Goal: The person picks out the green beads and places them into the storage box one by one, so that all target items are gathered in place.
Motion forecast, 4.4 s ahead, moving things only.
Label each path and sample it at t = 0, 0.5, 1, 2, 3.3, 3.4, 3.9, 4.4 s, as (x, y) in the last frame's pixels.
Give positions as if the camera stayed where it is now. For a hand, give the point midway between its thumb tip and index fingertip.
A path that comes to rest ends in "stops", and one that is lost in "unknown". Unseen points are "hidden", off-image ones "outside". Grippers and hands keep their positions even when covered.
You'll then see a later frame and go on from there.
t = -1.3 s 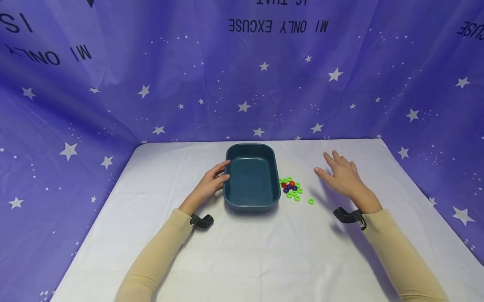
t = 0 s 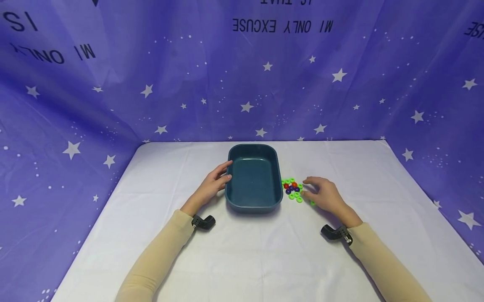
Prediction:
green ring bead: (302, 191) (302, 190) (303, 188) (297, 170) (242, 174) (241, 174) (235, 181) (235, 189)
right hand: (304, 188) (304, 192) (305, 191) (296, 171) (240, 174) (238, 175) (233, 183) (234, 190)

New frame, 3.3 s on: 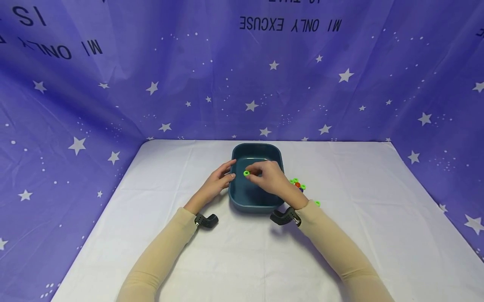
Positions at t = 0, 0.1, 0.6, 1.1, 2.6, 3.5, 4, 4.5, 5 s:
green ring bead: (247, 174) (245, 174) (239, 180) (239, 188) (239, 197) stops
right hand: (245, 174) (242, 174) (237, 182) (237, 189) (238, 198) (251, 178) (288, 161) (304, 169) (306, 179)

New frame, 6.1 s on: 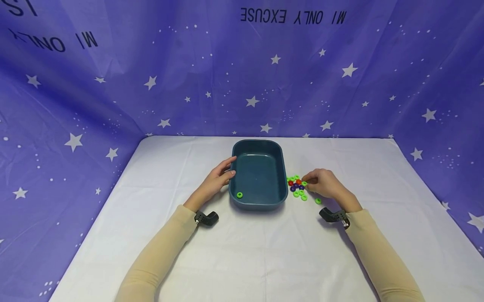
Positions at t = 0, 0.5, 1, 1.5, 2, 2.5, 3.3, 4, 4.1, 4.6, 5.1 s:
green ring bead: (304, 184) (305, 183) (305, 176) (287, 166) (259, 167) (247, 175) (245, 186) (245, 191) stops
right hand: (304, 185) (304, 185) (305, 177) (287, 167) (257, 169) (246, 176) (244, 187) (244, 191) (243, 191) (243, 190) (246, 179)

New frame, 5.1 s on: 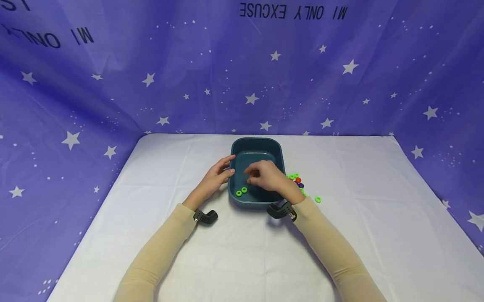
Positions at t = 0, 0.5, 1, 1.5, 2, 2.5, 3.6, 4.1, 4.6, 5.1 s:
green ring bead: (296, 175) (296, 175) (296, 175) (296, 175) (296, 175) (296, 175) (298, 171) (300, 168) (287, 163) (264, 163)
right hand: (245, 178) (276, 159) (299, 161) (301, 165) (299, 172) (297, 175) (298, 172) (300, 169) (287, 164) (262, 166)

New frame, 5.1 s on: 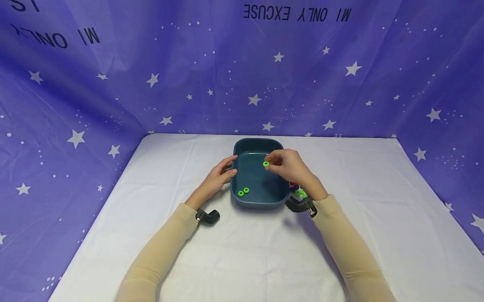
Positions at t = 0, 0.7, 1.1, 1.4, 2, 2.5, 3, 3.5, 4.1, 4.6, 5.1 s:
green ring bead: (266, 164) (251, 175) (250, 181) (249, 184) (250, 188) (248, 189) (244, 188) stops
right hand: (265, 166) (249, 177) (248, 182) (249, 186) (249, 190) (248, 190) (245, 189) (247, 183) (267, 166) (292, 167) (295, 169)

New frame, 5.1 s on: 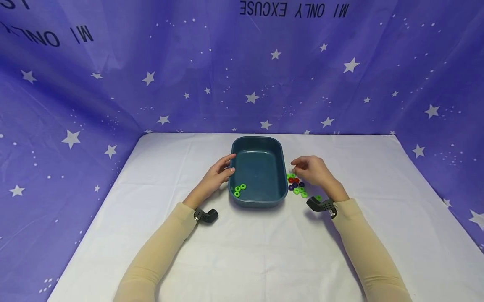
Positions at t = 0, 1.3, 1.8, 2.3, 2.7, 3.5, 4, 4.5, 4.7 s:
green ring bead: (292, 175) (291, 175) (291, 175) (293, 171) (292, 164) (266, 162) (253, 166) (249, 174) (248, 176)
right hand: (293, 168) (291, 175) (292, 175) (292, 172) (291, 165) (264, 163) (251, 168) (247, 175) (246, 177)

